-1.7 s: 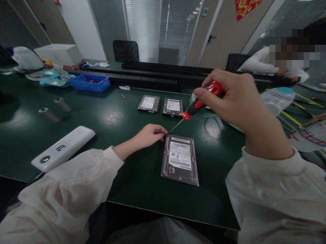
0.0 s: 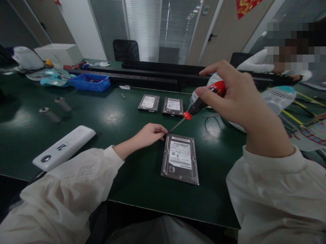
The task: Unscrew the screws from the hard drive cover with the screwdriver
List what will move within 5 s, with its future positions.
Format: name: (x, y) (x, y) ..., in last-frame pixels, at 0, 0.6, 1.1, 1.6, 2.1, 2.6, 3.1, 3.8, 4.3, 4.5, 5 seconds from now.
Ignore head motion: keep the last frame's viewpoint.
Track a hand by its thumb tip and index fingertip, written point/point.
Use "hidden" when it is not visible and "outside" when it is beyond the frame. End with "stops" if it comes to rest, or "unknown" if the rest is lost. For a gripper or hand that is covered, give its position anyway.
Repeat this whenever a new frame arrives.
red and black screwdriver: (197, 104) (198, 104) (196, 104) (191, 102) (187, 104) stops
right hand: (193, 89)/(196, 77) (195, 90)/(199, 83) (198, 101)/(205, 77) (190, 92)/(192, 82) (180, 90)/(191, 83) (184, 86)/(196, 92) (181, 90)/(195, 92) (191, 92)/(187, 81) (177, 86)/(187, 83) (188, 94)/(190, 81) (189, 96)/(191, 83)

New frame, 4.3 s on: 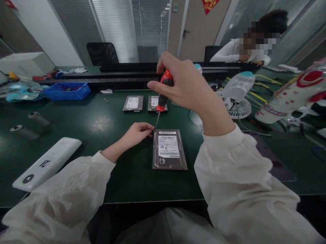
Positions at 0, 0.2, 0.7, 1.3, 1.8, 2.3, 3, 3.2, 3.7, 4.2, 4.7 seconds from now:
right hand: (149, 83)/(158, 79) (161, 89)/(160, 77) (162, 91)/(161, 79) (149, 85)/(153, 80) (163, 94)/(155, 79) (155, 86)/(158, 76) (161, 88)/(158, 77) (154, 84)/(161, 82) (150, 84)/(158, 81) (152, 81)/(161, 79) (154, 84)/(162, 81)

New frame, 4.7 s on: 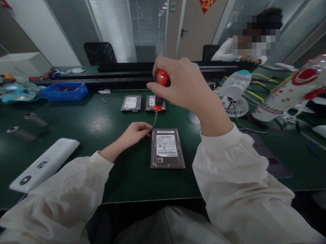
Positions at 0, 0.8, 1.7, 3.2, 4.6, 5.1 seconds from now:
right hand: (150, 83)/(158, 81) (147, 79)/(168, 83) (147, 86)/(157, 84) (154, 88)/(149, 84) (156, 80)/(152, 72) (158, 91)/(152, 78)

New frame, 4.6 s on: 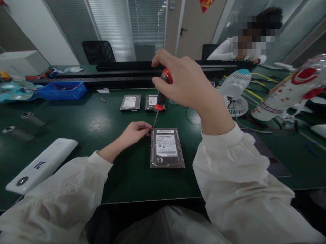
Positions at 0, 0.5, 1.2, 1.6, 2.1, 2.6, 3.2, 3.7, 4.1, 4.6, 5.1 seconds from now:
right hand: (155, 78)/(152, 71) (158, 89)/(152, 76) (152, 82)/(153, 82) (145, 78)/(160, 86) (147, 78)/(152, 78) (147, 80)/(150, 78) (143, 80)/(153, 62) (155, 84)/(151, 74) (152, 90)/(154, 77) (151, 84)/(155, 81) (147, 80)/(156, 78)

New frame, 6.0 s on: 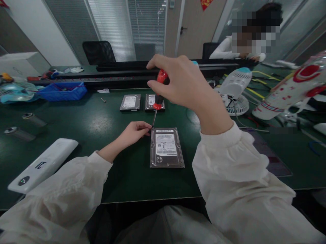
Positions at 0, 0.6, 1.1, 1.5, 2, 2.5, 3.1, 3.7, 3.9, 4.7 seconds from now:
right hand: (150, 81)/(148, 75) (152, 76)/(147, 73) (153, 86)/(141, 68) (149, 85)/(145, 76) (142, 82)/(154, 78) (147, 77)/(162, 79) (155, 90)/(150, 74) (149, 80)/(154, 76) (153, 86)/(146, 73) (155, 85)/(149, 76)

